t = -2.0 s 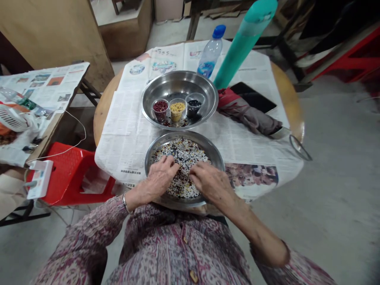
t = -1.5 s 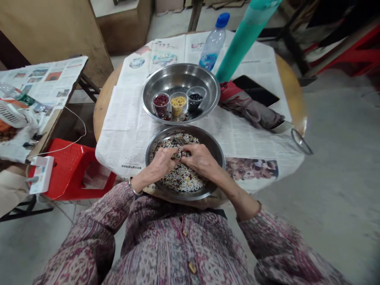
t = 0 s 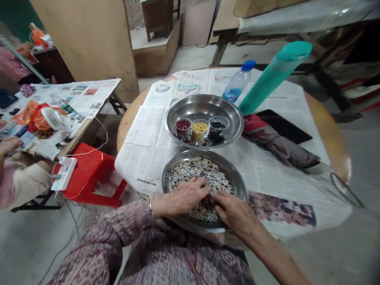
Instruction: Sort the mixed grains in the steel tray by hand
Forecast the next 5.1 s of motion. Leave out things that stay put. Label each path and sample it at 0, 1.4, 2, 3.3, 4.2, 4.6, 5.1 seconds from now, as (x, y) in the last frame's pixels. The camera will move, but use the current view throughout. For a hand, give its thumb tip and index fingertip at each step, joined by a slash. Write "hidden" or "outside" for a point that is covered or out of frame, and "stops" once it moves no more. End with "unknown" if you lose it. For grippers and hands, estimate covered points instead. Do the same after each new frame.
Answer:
left hand: (203, 194)/(206, 196) (179, 178)/(187, 170) (183, 178)/(189, 174) (176, 179)/(187, 173) (176, 178)/(187, 172) (192, 202)/(195, 178) (191, 186)/(197, 186)
right hand: (217, 201)/(208, 203) (187, 184)/(185, 172) (207, 202)/(204, 205) (197, 184)/(187, 181) (190, 186)/(184, 184) (204, 182)/(201, 175) (205, 195)/(198, 192)

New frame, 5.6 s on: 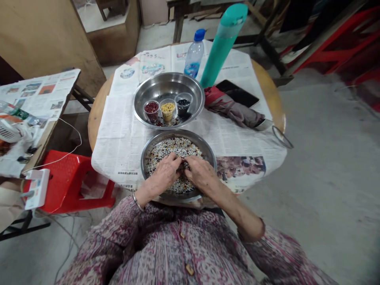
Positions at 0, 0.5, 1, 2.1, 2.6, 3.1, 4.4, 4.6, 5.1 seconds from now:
left hand: (177, 170)/(182, 165) (178, 185)/(184, 184) (164, 169)/(170, 170) (180, 152)/(187, 150) (162, 172)/(170, 173) (156, 167)/(163, 160) (167, 185)/(168, 181) stops
right hand: (186, 169)/(181, 162) (192, 176)/(184, 172) (179, 166)/(173, 160) (199, 160)/(191, 156) (176, 175)/(171, 172) (159, 171)/(154, 165) (182, 166)/(178, 163) (175, 171)/(171, 173) (150, 111)/(148, 113)

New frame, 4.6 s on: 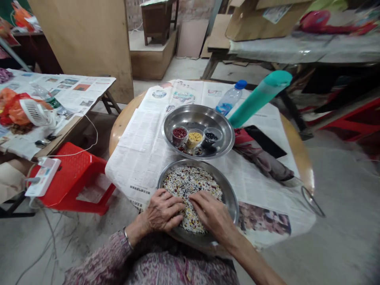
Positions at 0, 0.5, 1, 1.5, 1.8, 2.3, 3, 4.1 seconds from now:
left hand: (184, 217)/(186, 208) (183, 218)/(183, 209) (184, 216)/(185, 207) (179, 209)/(178, 209) (178, 209)/(180, 207) (178, 210)/(181, 199) (181, 194)/(187, 182) (191, 200)/(197, 183)
right hand: (193, 202)/(187, 202) (181, 134)/(177, 135) (178, 131)/(176, 132) (187, 202)/(184, 206) (197, 193)/(190, 193) (176, 199)/(170, 198) (212, 194)/(207, 184) (214, 204)/(206, 197)

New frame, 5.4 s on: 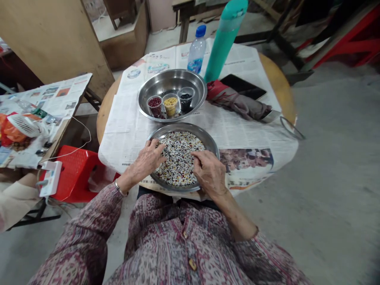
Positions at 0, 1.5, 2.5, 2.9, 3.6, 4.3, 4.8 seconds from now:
left hand: (162, 156)/(166, 148) (181, 152)/(185, 153) (191, 165)/(197, 163) (171, 154)/(172, 148) (167, 150)/(171, 152) (164, 162)/(163, 167) (163, 164)/(164, 167)
right hand: (197, 158)/(190, 154) (201, 155)/(195, 150) (203, 155)/(196, 149) (202, 155)/(196, 149) (200, 156)/(193, 151) (175, 171)/(168, 170) (189, 151)/(187, 152)

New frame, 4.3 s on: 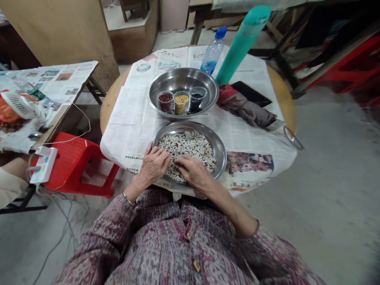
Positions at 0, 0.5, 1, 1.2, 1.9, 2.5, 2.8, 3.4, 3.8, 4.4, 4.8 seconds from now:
left hand: (171, 157)/(169, 162) (169, 159)/(170, 162) (164, 162)/(167, 164) stops
right hand: (180, 167)/(173, 165) (195, 149)/(192, 150) (177, 161)/(170, 162) (172, 155)/(168, 151) (180, 153)/(179, 151) (182, 157)/(177, 157) (171, 152)/(168, 144) (191, 164)/(190, 166) (177, 156)/(173, 157) (187, 146)/(183, 146) (177, 168)/(172, 164)

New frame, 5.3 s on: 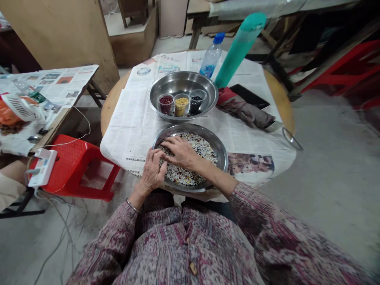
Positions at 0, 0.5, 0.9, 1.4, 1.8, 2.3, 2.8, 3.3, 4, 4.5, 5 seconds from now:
left hand: (164, 162)/(166, 156) (164, 163)/(167, 157) (164, 162)/(167, 158) (164, 162)/(168, 157) (164, 162)/(167, 157) (164, 162)/(167, 153) (178, 175)/(180, 166) (192, 148)/(193, 143) (175, 162)/(176, 166) (191, 161)/(198, 159) (177, 173)/(173, 177)
right hand: (164, 154)/(161, 147) (181, 180)/(179, 182) (183, 146)/(181, 139) (173, 171)/(168, 173) (194, 155)/(192, 151) (167, 168)/(164, 169) (200, 155)/(193, 155) (212, 159)/(200, 150) (215, 158)/(206, 148) (214, 157)/(204, 151) (208, 158)/(200, 153)

